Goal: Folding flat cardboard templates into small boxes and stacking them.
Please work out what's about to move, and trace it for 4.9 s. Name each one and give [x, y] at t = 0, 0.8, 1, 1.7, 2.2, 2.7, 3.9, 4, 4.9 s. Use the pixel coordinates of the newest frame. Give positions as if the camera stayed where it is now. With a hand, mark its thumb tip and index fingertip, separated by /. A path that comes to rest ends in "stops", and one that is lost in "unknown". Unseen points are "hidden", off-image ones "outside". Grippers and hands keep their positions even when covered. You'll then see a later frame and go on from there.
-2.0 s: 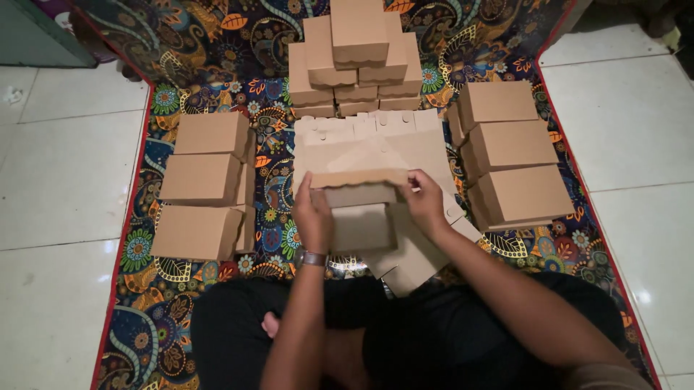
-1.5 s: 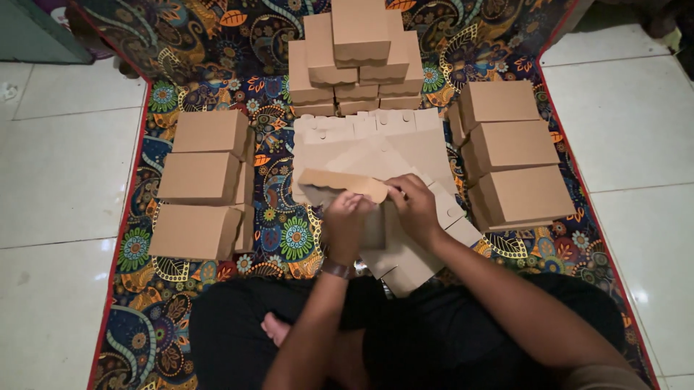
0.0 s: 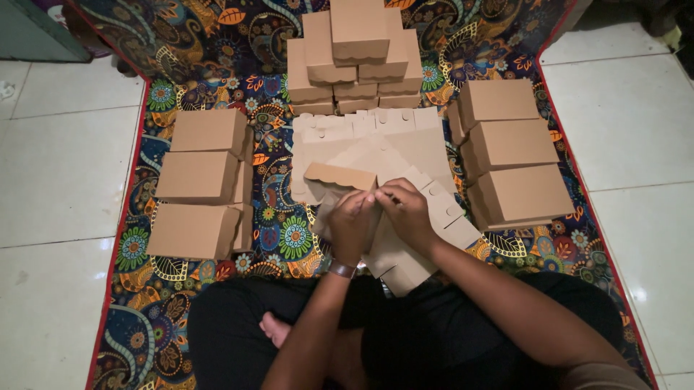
small brown cardboard box with scalloped lid: [342, 198] [350, 195] [363, 191] [362, 205] [362, 208] [364, 207] [515, 96] [524, 104] [521, 112]
left hand: [374, 196]/[373, 191] [388, 205]/[382, 184] [335, 191]/[322, 176] [330, 208]/[334, 184] [333, 225]/[335, 201] [337, 216]/[336, 204] [388, 243]/[372, 203] [384, 246]/[370, 204] [362, 230]/[348, 223]
right hand: [377, 193]/[375, 194] [377, 201]/[387, 187] [398, 182]/[409, 159] [408, 202]/[394, 181] [398, 221]/[388, 210] [396, 237]/[385, 211] [560, 89]/[551, 101] [568, 101]/[559, 113] [417, 213]/[426, 197]

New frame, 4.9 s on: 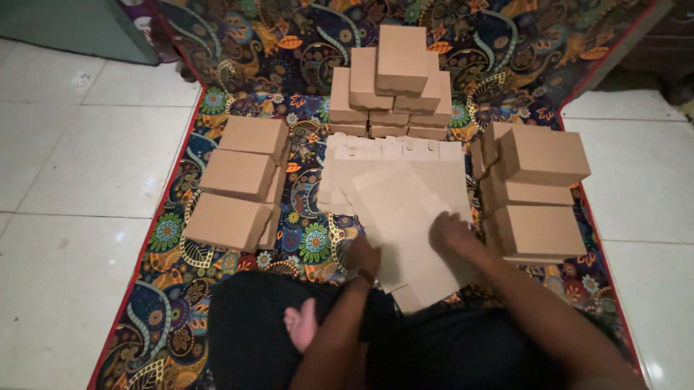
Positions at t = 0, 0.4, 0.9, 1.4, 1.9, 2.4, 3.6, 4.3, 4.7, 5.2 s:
flat die-cut cardboard box template: [406, 232] [411, 224] [410, 169] [392, 206] [388, 209] [392, 213] [382, 214] [379, 221] [383, 232] [390, 245]
left hand: [380, 249]/[367, 240] [371, 227]/[374, 224] [369, 165]/[363, 159] [353, 232]/[348, 225] [398, 236]/[387, 215] [364, 222]/[361, 213] [354, 220]/[352, 218] [362, 219]/[359, 216] [359, 212]/[357, 215] [365, 218]/[357, 212]
right hand: [435, 239]/[445, 225] [446, 230]/[451, 230] [465, 170]/[470, 173] [421, 220]/[425, 210] [386, 236]/[392, 218] [418, 216]/[419, 230] [404, 231]/[409, 234] [381, 219]/[385, 208] [401, 214]/[403, 216] [404, 210]/[403, 207]

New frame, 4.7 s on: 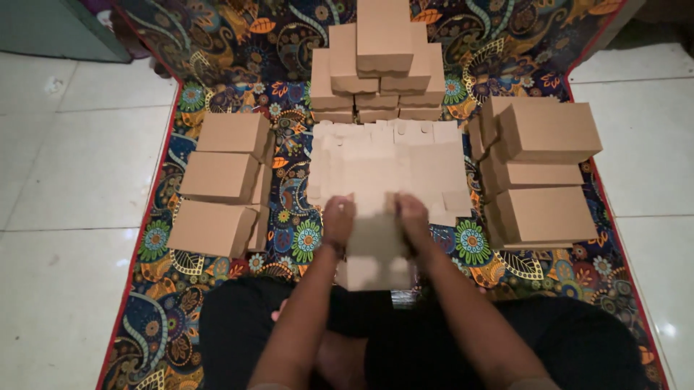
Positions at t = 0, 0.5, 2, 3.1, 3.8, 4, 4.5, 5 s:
flat die-cut cardboard box template: [374, 222] [381, 235] [388, 234] [380, 195] [380, 204] [379, 202] [377, 195] [384, 211]
left hand: [350, 202]/[348, 205] [357, 207]/[348, 202] [342, 192]/[338, 174] [363, 249]/[358, 241] [369, 260]/[369, 220] [371, 256]/[367, 226] [373, 249]/[368, 225] [370, 245]/[358, 243]
right hand: [393, 201]/[395, 202] [395, 197]/[394, 194] [391, 186]/[391, 162] [403, 256]/[400, 240] [400, 259]/[389, 233] [397, 258]/[396, 235] [409, 252]/[393, 221] [412, 238]/[408, 234]

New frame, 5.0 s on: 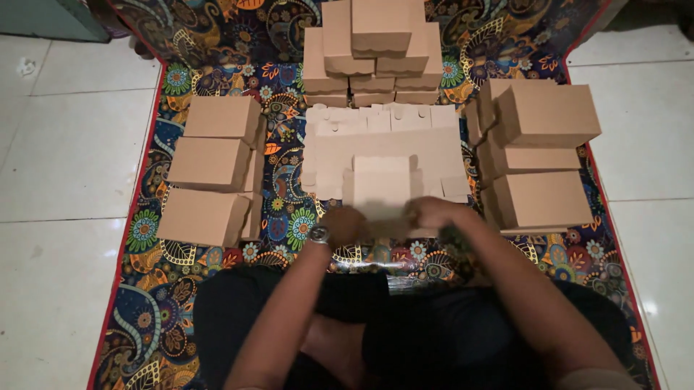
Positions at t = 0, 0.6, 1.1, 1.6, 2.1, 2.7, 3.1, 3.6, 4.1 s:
flat die-cut cardboard box template: [382, 199] [385, 197] [400, 190] [386, 219] [380, 240] [383, 245] [379, 229] [376, 240] [379, 237]
left hand: [368, 234]/[356, 232] [375, 236]/[377, 198] [375, 196]/[379, 182] [384, 251]/[380, 227] [380, 236]/[384, 228] [386, 246]/[376, 234] [380, 243]/[373, 206] [376, 237]/[359, 237] [352, 189]/[362, 172]
right hand: [411, 226]/[407, 223] [406, 216]/[406, 197] [407, 210]/[404, 205] [424, 193]/[431, 175] [405, 233]/[397, 229] [389, 237]/[388, 237] [411, 200]/[403, 189] [392, 251]/[382, 238] [396, 195]/[384, 188]

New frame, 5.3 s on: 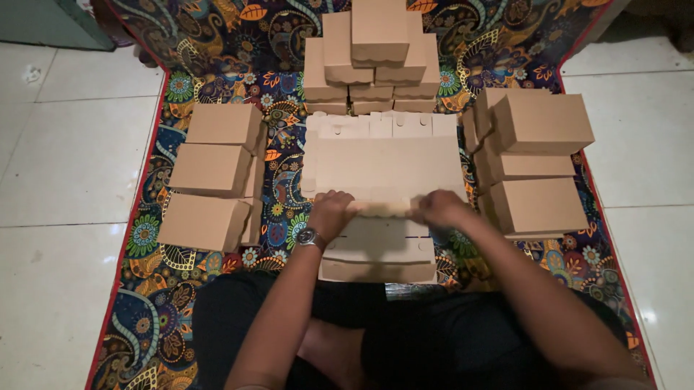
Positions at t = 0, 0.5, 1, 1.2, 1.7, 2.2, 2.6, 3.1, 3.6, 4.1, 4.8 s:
flat die-cut cardboard box template: [380, 241] [382, 238] [385, 227] [389, 199] [397, 197] [395, 187] stops
left hand: [359, 208]/[352, 202] [362, 206]/[358, 202] [355, 193]/[322, 168] [341, 204]/[317, 188] [350, 217]/[344, 218] [367, 218]/[358, 205] [365, 218]/[357, 206] [365, 219]/[357, 207] [364, 220]/[356, 209] [368, 221]/[359, 210] [364, 216]/[355, 207]
right hand: [408, 219]/[423, 220] [413, 203]/[414, 186] [432, 180]/[431, 174] [436, 163]/[453, 123] [362, 261]/[364, 253] [371, 229]/[370, 228] [379, 221]/[374, 223] [377, 222]/[373, 226] [374, 223]/[372, 224] [372, 225]/[369, 226] [373, 218]/[371, 214]

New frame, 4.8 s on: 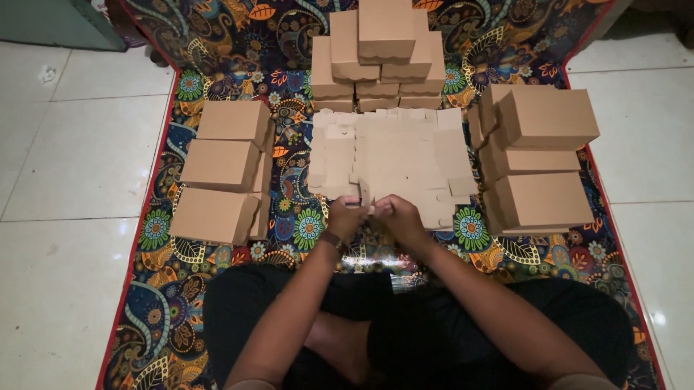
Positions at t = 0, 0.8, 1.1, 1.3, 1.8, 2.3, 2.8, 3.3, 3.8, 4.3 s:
flat die-cut cardboard box template: [399, 177] [402, 183] [400, 186] [383, 170] [366, 168] [362, 165] [362, 166] [363, 168] [360, 168] [367, 167]
left hand: [369, 209]/[359, 200] [384, 214]/[368, 211] [381, 220]/[367, 214] [349, 205]/[340, 182] [385, 222]/[386, 215] [380, 206]/[381, 201] [376, 210]/[381, 202] [378, 211]/[382, 202] [379, 212]/[383, 202] [345, 185]/[328, 174]
right hand: [378, 210]/[375, 206] [379, 220]/[371, 219] [376, 229]/[375, 224] [403, 196]/[410, 181] [405, 210]/[412, 205] [384, 211]/[393, 202] [381, 209]/[392, 200] [383, 209]/[394, 200] [384, 211]/[388, 205] [388, 217]/[391, 211]

